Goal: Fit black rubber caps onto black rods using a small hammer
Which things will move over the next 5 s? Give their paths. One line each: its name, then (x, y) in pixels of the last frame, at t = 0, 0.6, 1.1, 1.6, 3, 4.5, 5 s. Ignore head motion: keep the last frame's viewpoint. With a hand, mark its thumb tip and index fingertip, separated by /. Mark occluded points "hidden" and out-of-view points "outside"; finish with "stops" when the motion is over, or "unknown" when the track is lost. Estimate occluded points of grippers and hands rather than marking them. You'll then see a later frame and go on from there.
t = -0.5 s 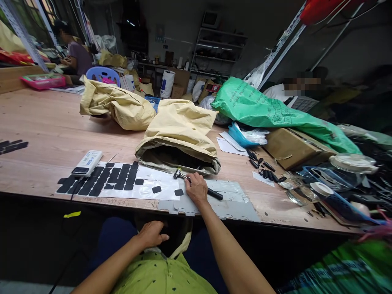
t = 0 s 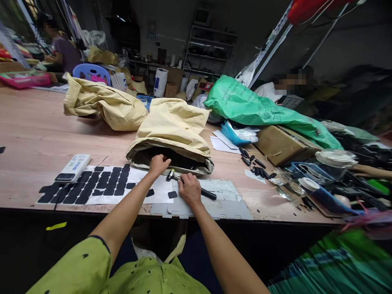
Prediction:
small hammer with black handle: (191, 185) (191, 186) (192, 187) (188, 201) (192, 184) stops
short black rod: hidden (164, 162) (164, 190) (163, 189) (161, 195) hidden hidden
left hand: (170, 160)/(168, 162) (166, 165)/(164, 164) (164, 192)/(163, 188) (163, 192)/(162, 188) (162, 200)/(162, 196) (174, 162)/(171, 161) (162, 181)/(162, 178)
right hand: (180, 181)/(180, 179) (180, 180)/(180, 178) (181, 180)/(179, 176) (175, 189)/(171, 184) (181, 179)/(179, 176) stops

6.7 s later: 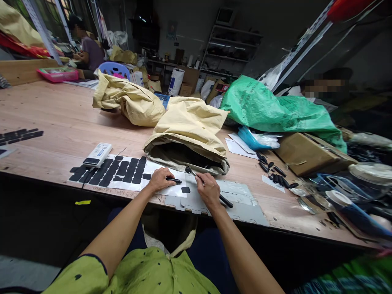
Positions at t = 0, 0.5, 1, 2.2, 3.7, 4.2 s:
small hammer with black handle: (209, 188) (208, 186) (208, 187) (208, 186) (198, 199) (206, 194)
short black rod: (173, 180) (177, 210) hidden hidden hidden hidden
left hand: (175, 183)/(175, 181) (177, 213)/(176, 208) (195, 172)/(196, 172) (177, 185)/(175, 180) stops
right hand: (198, 177)/(195, 175) (196, 177)/(195, 175) (196, 177)/(196, 176) (195, 177)/(195, 174) (185, 185)/(182, 183) (193, 181)/(190, 178)

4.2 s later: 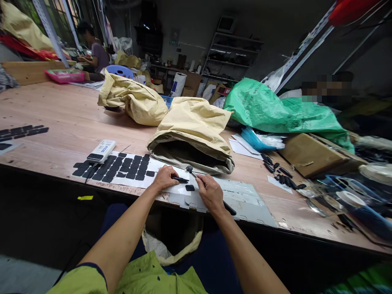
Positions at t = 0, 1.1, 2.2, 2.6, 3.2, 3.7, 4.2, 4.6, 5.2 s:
small hammer with black handle: (211, 191) (207, 180) (207, 180) (209, 181) (207, 180) (207, 196) (209, 198) (212, 183) (210, 179)
short black rod: hidden hidden hidden (209, 162) (178, 179) stops
left hand: (178, 181)/(179, 179) (185, 233)/(182, 222) (212, 166)/(209, 164) (209, 164)/(206, 163) (180, 183)/(179, 179) (180, 181)/(179, 177) (180, 181)/(179, 177) (178, 182)/(178, 179) (178, 182)/(176, 181)

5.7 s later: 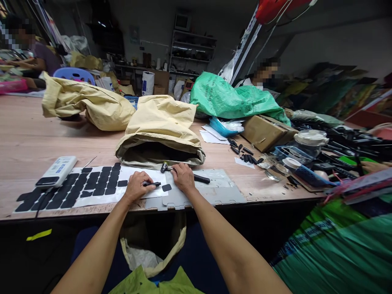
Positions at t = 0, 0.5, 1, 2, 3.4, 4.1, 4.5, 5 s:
short black rod: (151, 184) (152, 184) (152, 184) (151, 185) (151, 185) (151, 185) (152, 185) (159, 241)
left hand: (154, 186)/(153, 184) (154, 186)/(153, 185) (154, 187)/(153, 185) (154, 187)/(153, 185) (154, 187)/(153, 185) (154, 188)/(153, 185) (154, 187)/(153, 185) (160, 245)/(160, 243)

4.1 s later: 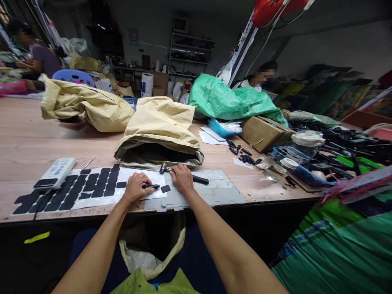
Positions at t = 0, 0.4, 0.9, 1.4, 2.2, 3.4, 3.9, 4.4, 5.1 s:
open yellow sack of black rods: (160, 132) (160, 132) (160, 132) (160, 132) (168, 131) (170, 124) (171, 114) (167, 124) (164, 133)
short black rod: (150, 186) (150, 186) (158, 243) hidden hidden hidden hidden hidden hidden
left hand: (153, 189)/(152, 187) (153, 188)/(152, 186) (158, 247)/(159, 245) (159, 171)/(161, 171) (147, 132)/(152, 130) (163, 85)/(161, 87) (168, 61)/(165, 65) unknown

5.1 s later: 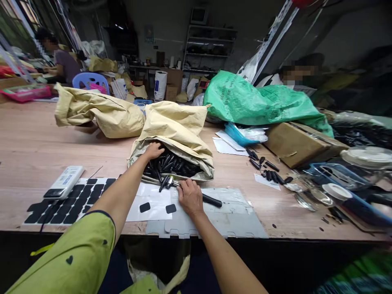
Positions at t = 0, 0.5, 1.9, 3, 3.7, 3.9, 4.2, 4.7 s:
small hammer with black handle: (195, 194) (194, 194) (192, 228) (200, 221) (215, 215) stops
short black rod: hidden hidden (159, 204) (159, 203) (166, 270) hidden hidden hidden
short black rod: (164, 184) (164, 184) (164, 184) (164, 184) (164, 184) (164, 184) (164, 184) (157, 207)
left hand: (164, 148)/(164, 147) (154, 170)/(149, 179) (159, 208)/(159, 203) (158, 206)/(158, 204) (161, 269)/(165, 263) (157, 275)/(165, 257) (178, 210)/(178, 204) (162, 203)/(162, 201)
right hand: (179, 187)/(179, 185) (179, 187)/(179, 185) (177, 206)/(174, 200) (185, 202)/(183, 195) (199, 198)/(199, 194) stops

